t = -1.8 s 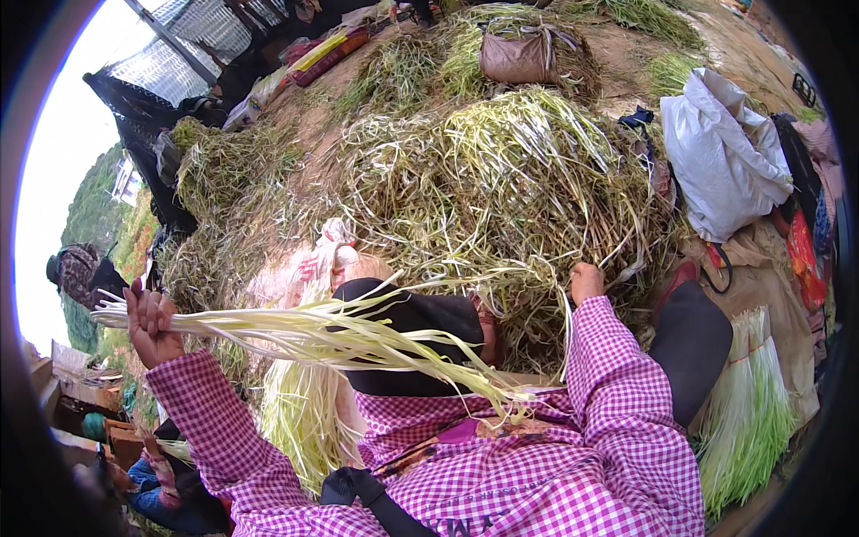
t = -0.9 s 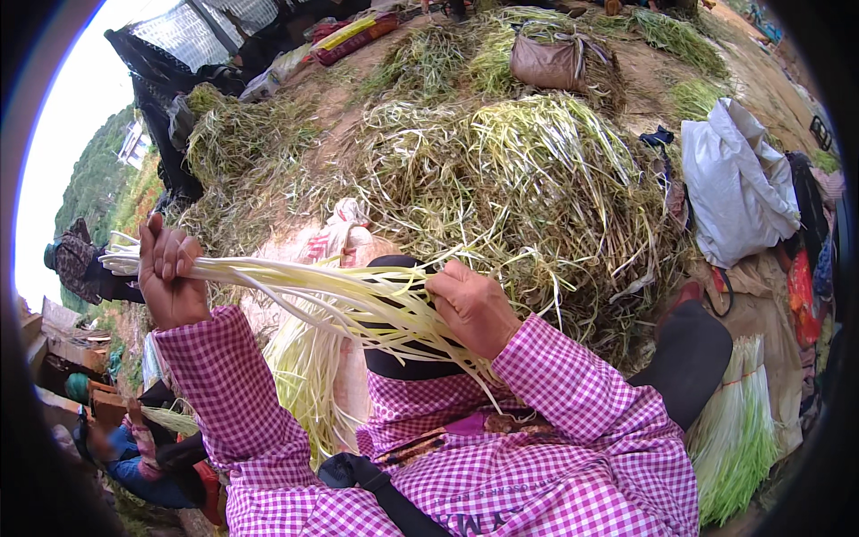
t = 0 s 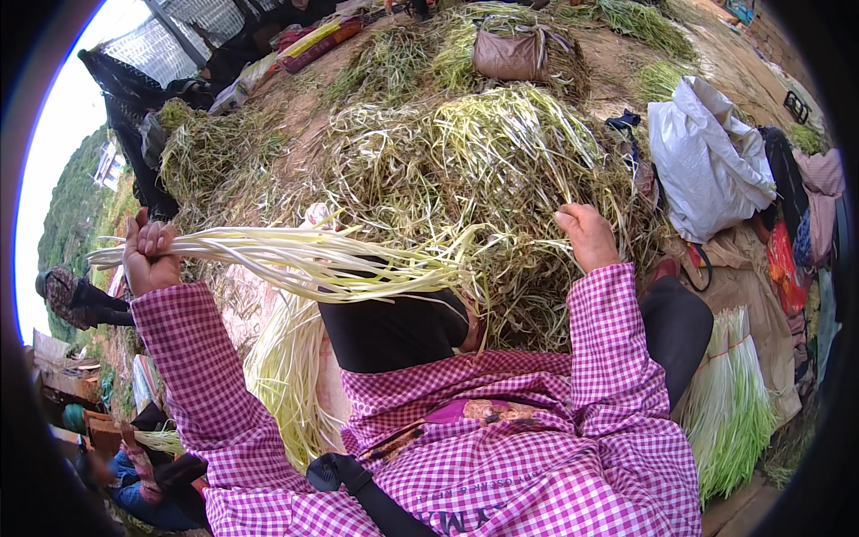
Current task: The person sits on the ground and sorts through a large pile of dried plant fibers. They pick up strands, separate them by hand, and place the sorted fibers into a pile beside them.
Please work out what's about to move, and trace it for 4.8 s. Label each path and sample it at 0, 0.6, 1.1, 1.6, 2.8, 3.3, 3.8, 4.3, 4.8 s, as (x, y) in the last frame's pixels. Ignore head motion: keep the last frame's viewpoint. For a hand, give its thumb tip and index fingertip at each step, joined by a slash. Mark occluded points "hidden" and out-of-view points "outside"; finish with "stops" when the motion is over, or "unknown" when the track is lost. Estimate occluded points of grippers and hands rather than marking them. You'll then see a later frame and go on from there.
bundle of pale yellow stalks: (289, 255) (271, 249) (267, 254) (285, 259) (247, 274) (263, 283) (257, 282) (276, 281) (270, 272)
left hand: (129, 218)/(141, 208) (123, 205)/(136, 195) (124, 209)/(136, 200) (152, 200)/(172, 189) (115, 218)/(131, 207) (110, 227)/(125, 214) (116, 216)/(134, 201) (119, 215)/(135, 201) (126, 210)/(142, 193)
right hand: (558, 212)/(563, 212) (446, 258)/(433, 276) (434, 328)/(434, 286) (456, 280)/(462, 282) (400, 284)/(401, 277) (499, 240)/(500, 235) (406, 278)/(408, 269) (496, 232)/(491, 232) (455, 244)/(457, 255)

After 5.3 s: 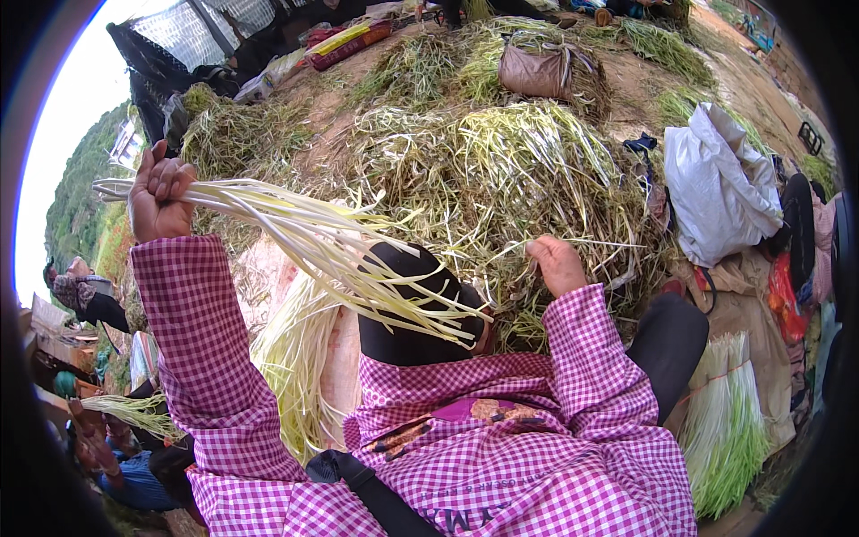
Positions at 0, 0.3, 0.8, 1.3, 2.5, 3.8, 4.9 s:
bundle of pale yellow stalks: (295, 228) (291, 234) (302, 228) (327, 143) (402, 110) (295, 300) (291, 298)
left hand: (145, 149)/(161, 142) (140, 151)/(154, 143) (157, 145)/(174, 139) (190, 50)/(211, 47) outside (135, 224)/(150, 212) (138, 232)/(156, 220)
right hand: (531, 243)/(531, 253) (455, 291)/(444, 257) (496, 248)/(495, 252) (529, 221)/(533, 208) (504, 262)/(501, 249) (525, 276)/(525, 264) (428, 298)/(427, 291)

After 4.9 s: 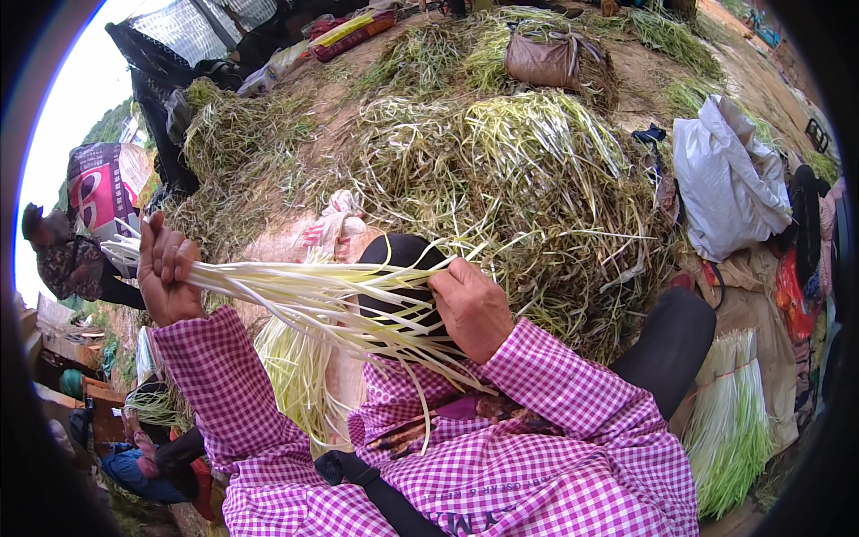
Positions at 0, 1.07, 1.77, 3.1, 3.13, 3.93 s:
bundle of pale yellow stalks: (295, 293) (296, 288) (299, 279) (134, 355) (137, 355) (312, 305)
left hand: (139, 227)/(156, 215) (148, 208)/(166, 193) (149, 193)/(168, 178) (76, 292)/(88, 293) (92, 284)/(103, 289) (324, 286)/(302, 289)
right hand: (438, 292)/(437, 285) (509, 261)/(519, 216) (450, 284)/(449, 264) (594, 235)/(582, 241) (594, 237)/(583, 243) (572, 294)/(569, 291)

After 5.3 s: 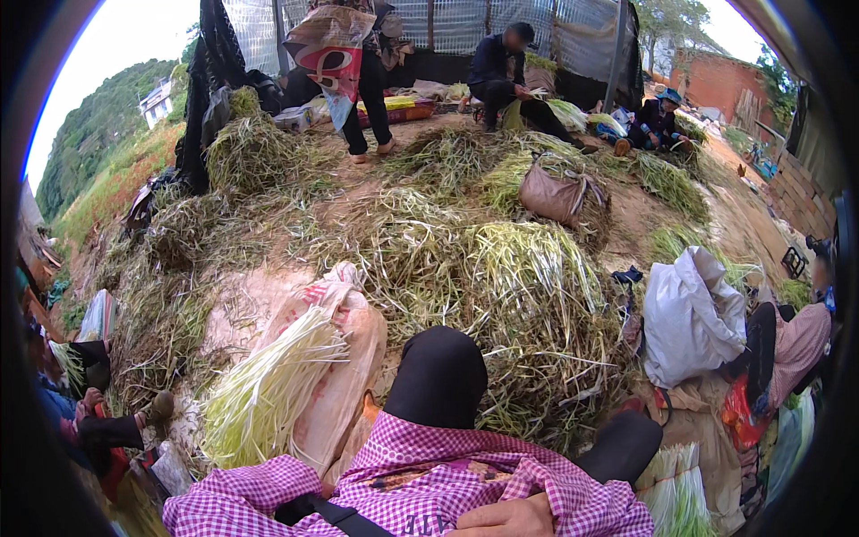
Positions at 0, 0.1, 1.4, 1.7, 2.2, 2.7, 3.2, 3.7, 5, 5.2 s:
single pale chive stalk: hidden hidden hidden hidden hidden hidden (577, 318) (564, 302) (495, 323) (492, 324)
left hand: (364, 469)/(369, 465) (368, 466)/(373, 462) (362, 440)/(363, 436) (337, 450)/(337, 448) (340, 431)/(339, 432) (461, 338)/(460, 336) (493, 351)/(496, 351) (479, 335)/(483, 334) (482, 340)/(482, 335) (479, 343)/(481, 337)
right hand: outside outside (416, 462)/(399, 442) (453, 432)/(432, 419) (541, 323)/(541, 317) (521, 356)/(524, 346) (578, 326)/(576, 329) (561, 316)/(554, 316) (487, 345)/(484, 339) (486, 342)/(482, 337)

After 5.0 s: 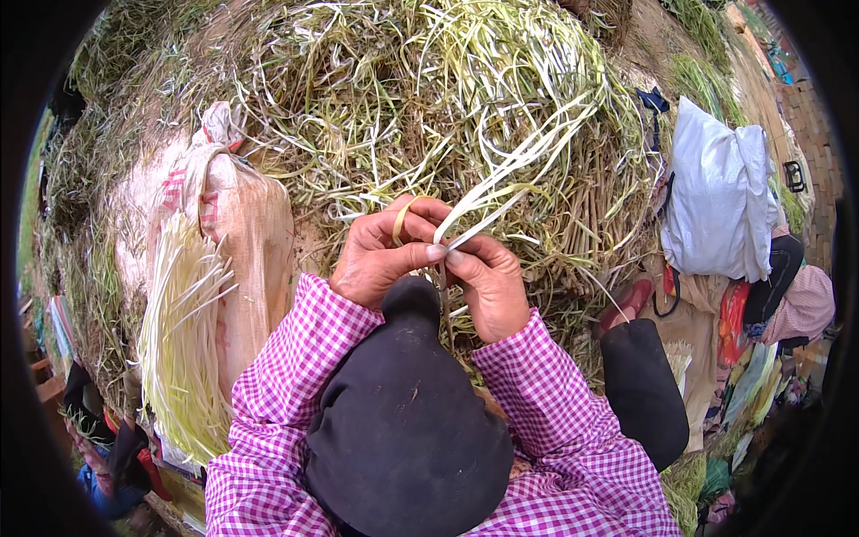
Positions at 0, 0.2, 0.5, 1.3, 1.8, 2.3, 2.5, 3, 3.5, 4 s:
single pale chive stalk: (467, 204) (462, 210) (427, 203) (192, 121) (339, 158) (360, 171) (354, 172) (362, 181) (370, 182) (377, 177)
left hand: (440, 254)/(441, 242) (434, 265)/(437, 251) (411, 263)/(407, 244) (116, 120)/(117, 107) (292, 113)/(289, 107) (385, 151)/(406, 156) (377, 160)/(397, 162) (388, 169)/(404, 171) (396, 176)/(407, 174) (400, 169)/(414, 169)
right hand: (453, 254)/(446, 239) (451, 252)/(441, 237) (458, 261)/(452, 262) (511, 298)/(513, 293) (464, 246)/(453, 247) (558, 186)/(576, 163) (616, 211)/(619, 199) (589, 192)/(616, 182) (570, 187)/(594, 169) (575, 178)/(587, 164)

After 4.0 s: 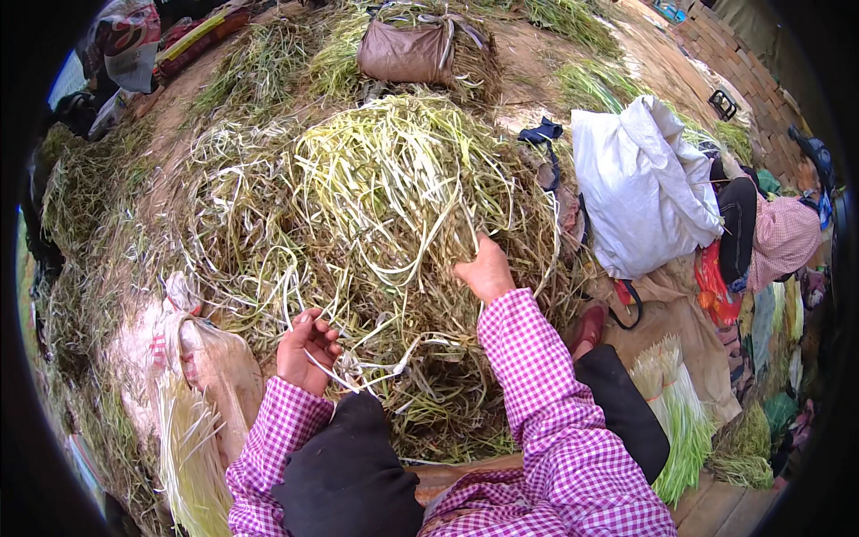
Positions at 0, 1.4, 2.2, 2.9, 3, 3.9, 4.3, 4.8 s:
single pale chive stalk: (290, 326) (281, 340) (295, 341) (308, 344) (301, 345) (194, 321) (225, 318) (281, 332)
single pale chive stalk: hidden (407, 240) (340, 296) (331, 313) (321, 312) (234, 321) (267, 322) (287, 333)
left hand: (305, 315)/(315, 311) (295, 333)/(304, 324) (316, 336)/(323, 330) (327, 352)/(332, 349) (324, 351)/(328, 348) (195, 300)/(196, 299) (233, 302)/(237, 299) (293, 324)/(314, 323)
right hand: (455, 265)/(465, 244) (407, 294)/(419, 288) (358, 377)/(360, 382) (336, 349)/(334, 346) (340, 342)/(335, 341) (457, 418)/(455, 414) (371, 386)/(371, 380) (376, 324)/(386, 321)

